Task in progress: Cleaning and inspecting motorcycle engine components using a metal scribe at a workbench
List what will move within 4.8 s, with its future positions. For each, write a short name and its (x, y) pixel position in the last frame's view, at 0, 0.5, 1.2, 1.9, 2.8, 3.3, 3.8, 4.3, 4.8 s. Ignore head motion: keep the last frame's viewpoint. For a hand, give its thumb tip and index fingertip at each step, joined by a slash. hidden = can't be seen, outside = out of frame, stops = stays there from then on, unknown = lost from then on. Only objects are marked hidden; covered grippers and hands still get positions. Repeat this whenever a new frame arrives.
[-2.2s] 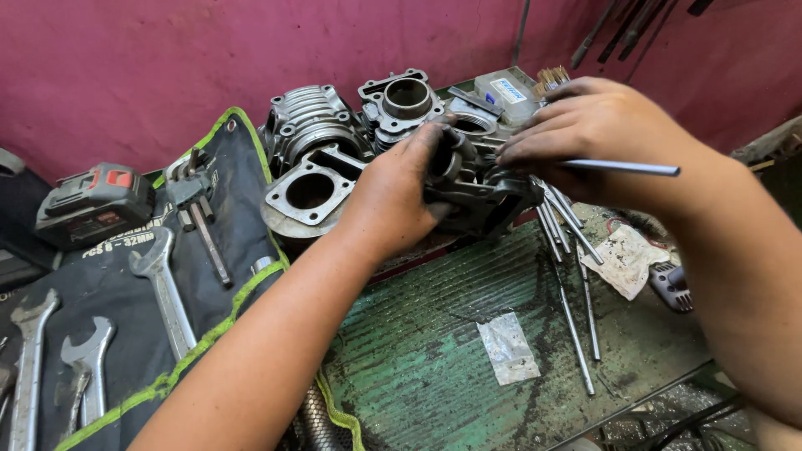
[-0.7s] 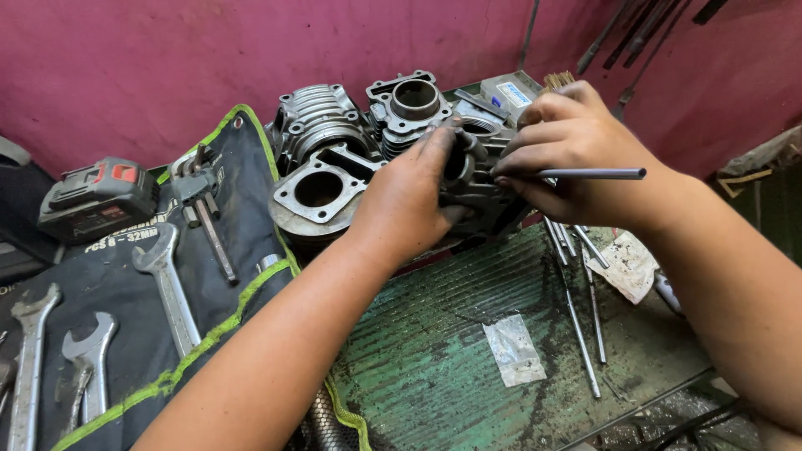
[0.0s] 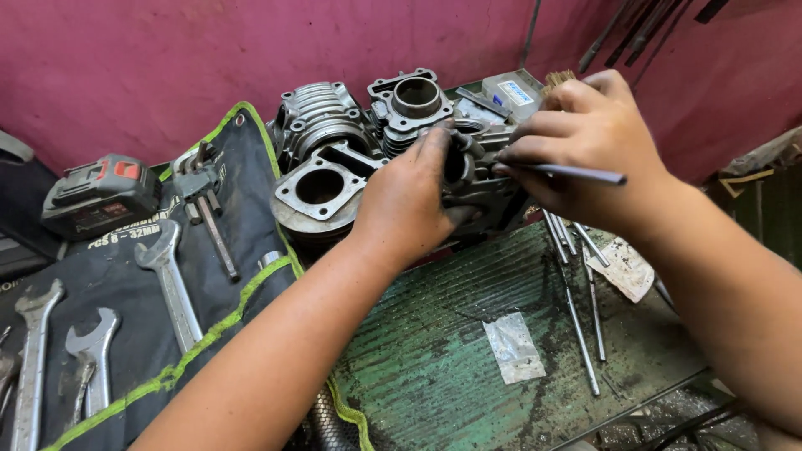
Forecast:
grey finned engine cylinder head: (486, 180) (486, 184) (503, 178) (488, 181) (495, 205) (492, 206) (489, 215) stops
long thin silver scribe tool: (555, 169) (566, 157) (623, 137) (647, 102) (644, 140) (632, 133) (585, 103) (577, 123) (582, 125)
left hand: (471, 209)/(450, 122) (480, 223)/(455, 141) (485, 229)/(488, 144) (480, 237)/(471, 124) (509, 275)/(484, 145) (500, 295)/(490, 172) (471, 271)/(492, 192) (492, 273)/(449, 164) (487, 246)/(445, 150)
right hand: (497, 166)/(503, 162) (506, 174)/(515, 164) (544, 116)/(541, 108) (556, 132)/(547, 132) (561, 178)/(544, 163) (556, 189)/(537, 180) (510, 142)/(492, 126) (512, 160)/(495, 144) (515, 161)/(501, 149)

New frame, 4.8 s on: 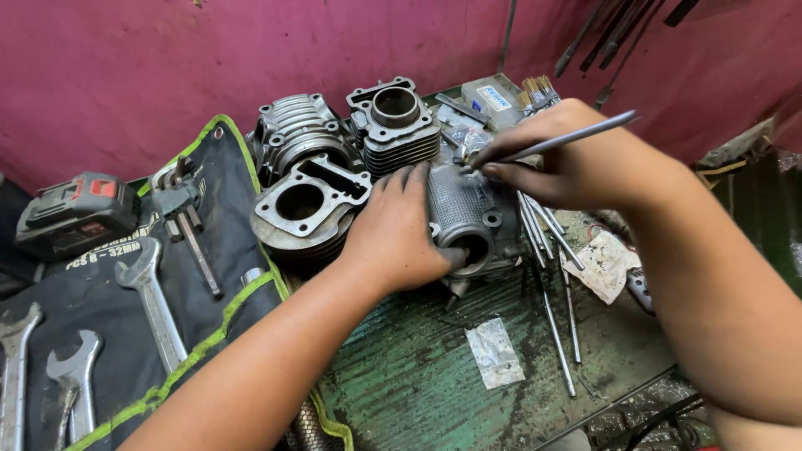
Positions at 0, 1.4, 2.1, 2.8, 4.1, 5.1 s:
grey finned engine cylinder head: (466, 223) (463, 220) (465, 224) (472, 232) (478, 239) (471, 238)
long thin silver scribe tool: (549, 143) (516, 177) (553, 192) (553, 165) (547, 142) (581, 168)
left hand: (465, 256)/(422, 162) (462, 254)/(424, 161) (454, 258)/(435, 162) (501, 267)/(430, 174) (469, 288)/(455, 176) (500, 294)/(411, 172)
right hand: (487, 178)/(474, 165) (478, 188)/(456, 175) (487, 205)/(466, 200) (498, 187)/(484, 176) (491, 188)/(487, 177) (519, 204)/(500, 195)

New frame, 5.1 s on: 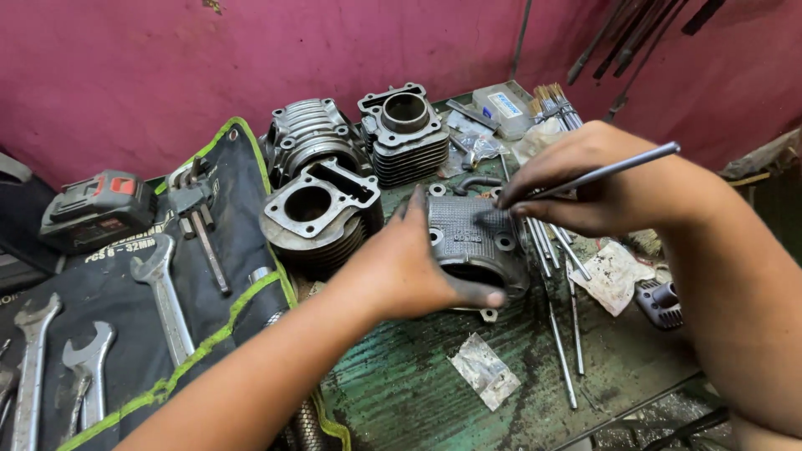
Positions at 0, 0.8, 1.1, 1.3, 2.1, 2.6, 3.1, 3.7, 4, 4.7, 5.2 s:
grey finned engine cylinder head: (474, 247) (474, 245) (466, 241) (462, 240) (475, 238) (458, 233) (460, 232) (458, 233) (457, 236) (466, 234) (469, 231)
long thin silver scribe tool: (583, 180) (582, 196) (538, 209) (584, 196) (533, 201) (565, 220) (582, 241) (594, 234) (568, 242) (588, 249) (579, 182)
left hand: (500, 304)/(417, 180) (517, 277)/(430, 195) (483, 271)/(436, 177) (495, 269)/(416, 202) (502, 271)/(424, 188) (455, 266)/(432, 179) (490, 265)/(413, 182) (510, 275)/(438, 188) (485, 287)/(443, 188) (487, 270)/(437, 178) (469, 274)/(449, 176)
right hand: (521, 215)/(502, 206) (526, 221)/(499, 213) (500, 221)/(476, 208) (525, 230)/(503, 221) (491, 215)/(469, 201) (512, 228)/(487, 223) (526, 242)/(495, 237) (524, 239)/(494, 241) (511, 237)/(483, 235) (519, 266)/(490, 256) (531, 191)/(551, 199)

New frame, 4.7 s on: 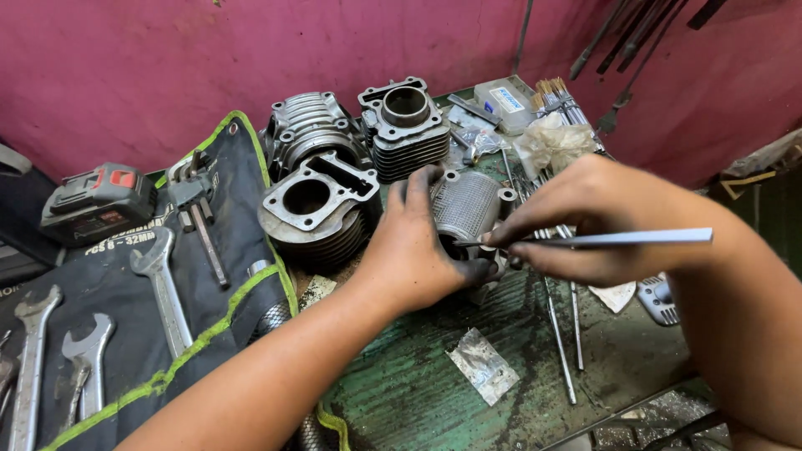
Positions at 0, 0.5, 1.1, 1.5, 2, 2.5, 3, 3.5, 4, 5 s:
long thin silver scribe tool: (589, 239) (582, 173) (551, 225) (576, 234) (555, 247) (531, 209) (551, 162) (553, 165) (565, 161) (571, 151)
left hand: (487, 262)/(438, 169) (469, 266)/(450, 167) (494, 249)/(406, 166) (483, 258)/(419, 161) (476, 260)/(430, 158) (482, 257)/(440, 156) (489, 247)/(417, 166) (487, 248)/(416, 166) (474, 252)/(419, 166) (464, 252)/(426, 162)
right hand: (519, 256)/(490, 246) (532, 183)/(553, 190) (490, 235)/(463, 212) (510, 265)/(484, 259) (500, 247)/(470, 239) (483, 218)/(464, 200) (497, 182)/(478, 171) (494, 185)/(482, 170) (502, 187)/(487, 175) (520, 174)/(509, 165)

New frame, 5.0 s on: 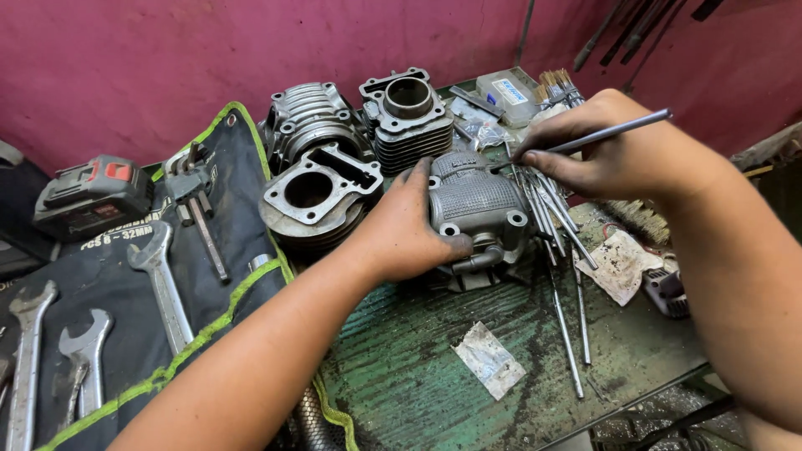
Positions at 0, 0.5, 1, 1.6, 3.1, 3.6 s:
long thin silver scribe tool: (579, 143) (636, 178) (629, 173) (602, 202) (570, 204) (571, 223)
left hand: (469, 247)/(429, 156) (464, 244)/(446, 141) (528, 280)/(448, 154) (485, 272)/(459, 159) (465, 249)/(445, 155) (508, 248)/(423, 147)
right hand: (526, 167)/(515, 158) (569, 215)/(549, 212) (566, 211)/(547, 208) (543, 219)/(498, 204) (517, 218)/(490, 198) (526, 232)/(495, 218)

